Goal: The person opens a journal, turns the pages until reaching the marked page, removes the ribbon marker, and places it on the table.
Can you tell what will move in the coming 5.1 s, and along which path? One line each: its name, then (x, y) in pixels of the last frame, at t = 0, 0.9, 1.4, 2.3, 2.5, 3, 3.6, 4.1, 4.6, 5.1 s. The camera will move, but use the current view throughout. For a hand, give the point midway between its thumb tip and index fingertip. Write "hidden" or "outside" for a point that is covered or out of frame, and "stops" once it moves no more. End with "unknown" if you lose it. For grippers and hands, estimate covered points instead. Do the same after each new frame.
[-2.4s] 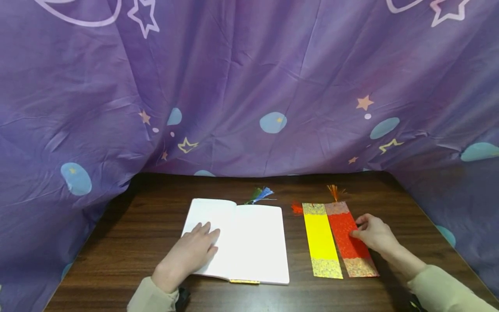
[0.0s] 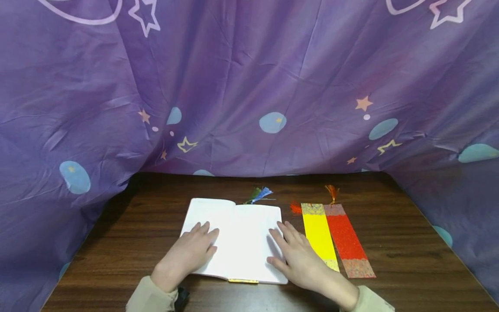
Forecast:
right hand: (275, 243) (272, 262) (276, 261) (264, 231) (261, 222) (244, 225) (231, 242) (222, 250) (221, 263) (232, 269)

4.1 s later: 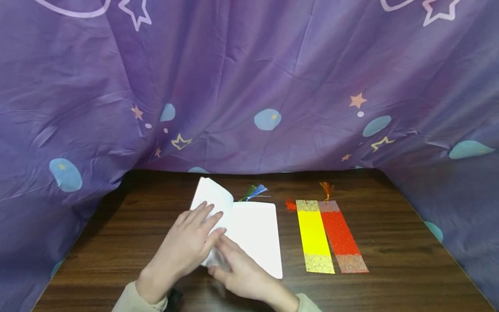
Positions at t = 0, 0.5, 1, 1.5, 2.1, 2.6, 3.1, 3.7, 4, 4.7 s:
left hand: (231, 220) (236, 228) (226, 228) (223, 231) (222, 231) unknown
right hand: (216, 247) (215, 260) (227, 266) (253, 255) (267, 254) (269, 259) (267, 244) (256, 214) (254, 206) (230, 223)

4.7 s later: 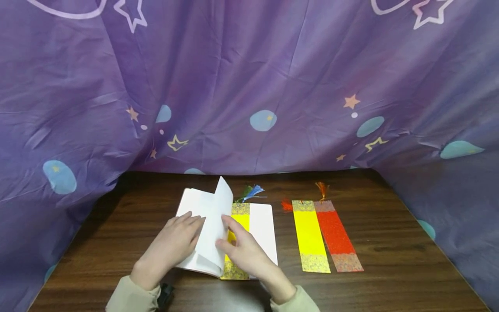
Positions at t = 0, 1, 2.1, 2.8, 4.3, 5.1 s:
yellow bookmark with green tassel: (236, 237) (236, 237) (236, 237) (236, 239) (250, 218) (306, 204)
left hand: (212, 224) (213, 213) (213, 229) unknown
right hand: (227, 224) (211, 251) (247, 218) (259, 216) (267, 210) (319, 194)

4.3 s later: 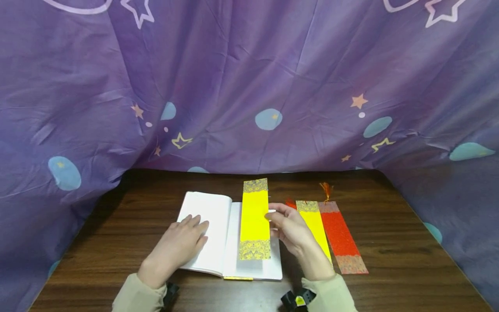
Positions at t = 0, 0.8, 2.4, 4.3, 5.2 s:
yellow bookmark with green tassel: (255, 218) (311, 205) hidden (360, 233) (366, 234)
right hand: (271, 210) (324, 195) unknown

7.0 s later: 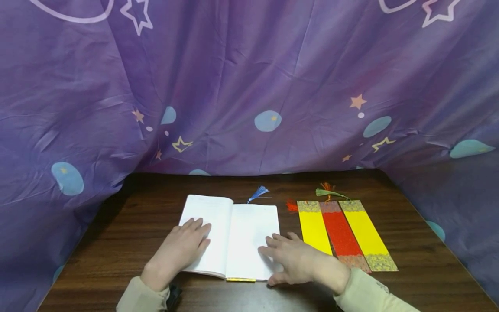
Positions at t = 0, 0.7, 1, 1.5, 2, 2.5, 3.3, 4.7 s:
right hand: (270, 264) (275, 258) (269, 243) (254, 219) (238, 221) (226, 235) (212, 261) (267, 215)

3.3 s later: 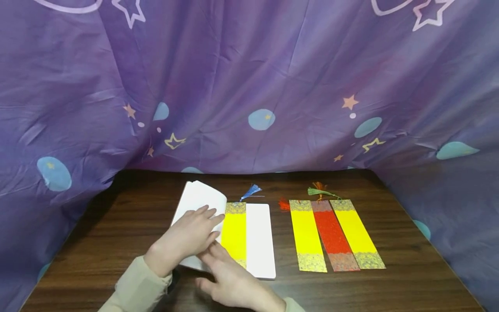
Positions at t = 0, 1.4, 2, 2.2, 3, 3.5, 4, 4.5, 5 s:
yellow bookmark with blue tassel: (235, 237) (235, 237) (231, 240) (229, 239) (231, 237) (242, 233) (260, 234) (283, 227) (314, 208)
left hand: (229, 222) (218, 231) stops
right hand: (203, 259) (259, 214) (252, 219) (247, 220) (248, 224) (253, 219) (269, 219) (292, 212) (323, 195)

